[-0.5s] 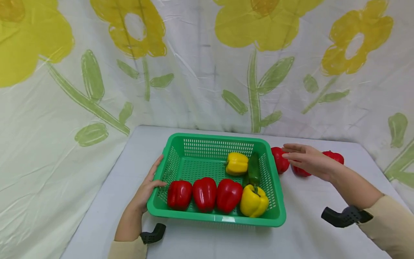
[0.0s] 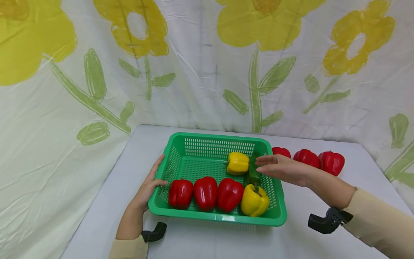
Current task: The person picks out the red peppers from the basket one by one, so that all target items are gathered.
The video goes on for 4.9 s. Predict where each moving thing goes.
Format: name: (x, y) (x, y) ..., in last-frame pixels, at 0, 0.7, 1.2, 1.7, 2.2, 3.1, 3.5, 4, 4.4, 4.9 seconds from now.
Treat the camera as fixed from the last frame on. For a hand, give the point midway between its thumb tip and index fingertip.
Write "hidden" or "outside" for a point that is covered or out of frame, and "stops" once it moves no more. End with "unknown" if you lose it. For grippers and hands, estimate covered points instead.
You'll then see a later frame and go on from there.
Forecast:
red bell pepper: (230, 194) (230, 194) (229, 193) (228, 188) (227, 189) (228, 191) (227, 188) (227, 186) (227, 181) (229, 173)
right hand: (256, 166) (238, 182) (230, 181) (229, 182) (227, 180) (225, 189) (224, 185) (224, 183) (221, 178) (223, 169)

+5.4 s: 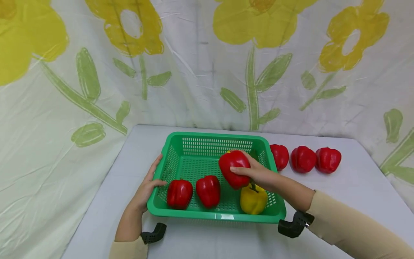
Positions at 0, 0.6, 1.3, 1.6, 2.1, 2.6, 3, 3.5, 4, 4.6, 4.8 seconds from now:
red bell pepper: (235, 169) (261, 166) (306, 171) (306, 178) (294, 188) (290, 189) (289, 189) (290, 189) (291, 190) (293, 195) (293, 195)
right hand: (229, 162) (251, 158) (293, 164) (297, 172) (286, 182) (283, 183) (285, 182) (286, 182) (289, 180) (295, 167) (291, 162)

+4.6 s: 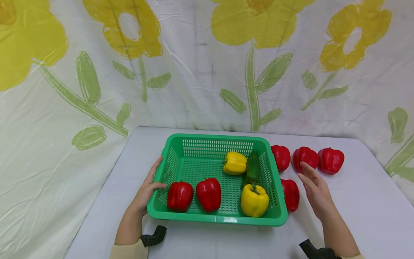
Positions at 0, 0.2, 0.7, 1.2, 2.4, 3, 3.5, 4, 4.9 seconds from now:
red bell pepper: (209, 195) (209, 195) (209, 195) (209, 195) (209, 195) (209, 195) (206, 195) (203, 197) (203, 189)
right hand: (296, 169) (292, 163) (282, 159) (284, 160) (224, 169) (212, 177) (206, 186) (198, 196) (196, 185)

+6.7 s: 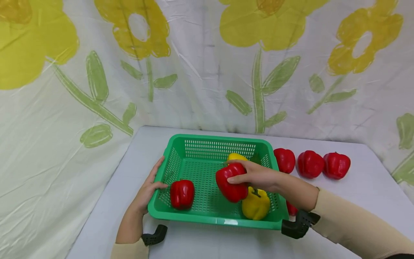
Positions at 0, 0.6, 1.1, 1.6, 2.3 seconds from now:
red bell pepper: (232, 182) (258, 187) (280, 199) (307, 207) hidden
right hand: (225, 172) (252, 175) (275, 187) (303, 195) unknown

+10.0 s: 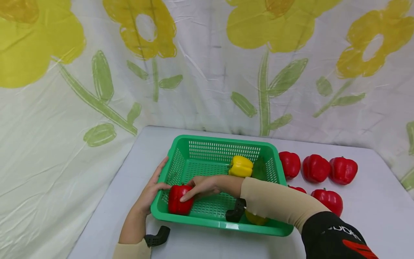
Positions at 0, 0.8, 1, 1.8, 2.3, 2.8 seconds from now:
red bell pepper: (181, 200) (185, 199) (189, 195) (211, 184) (225, 182) (245, 182)
right hand: (179, 198) (181, 194) (185, 191) (206, 179) (221, 177) (241, 178)

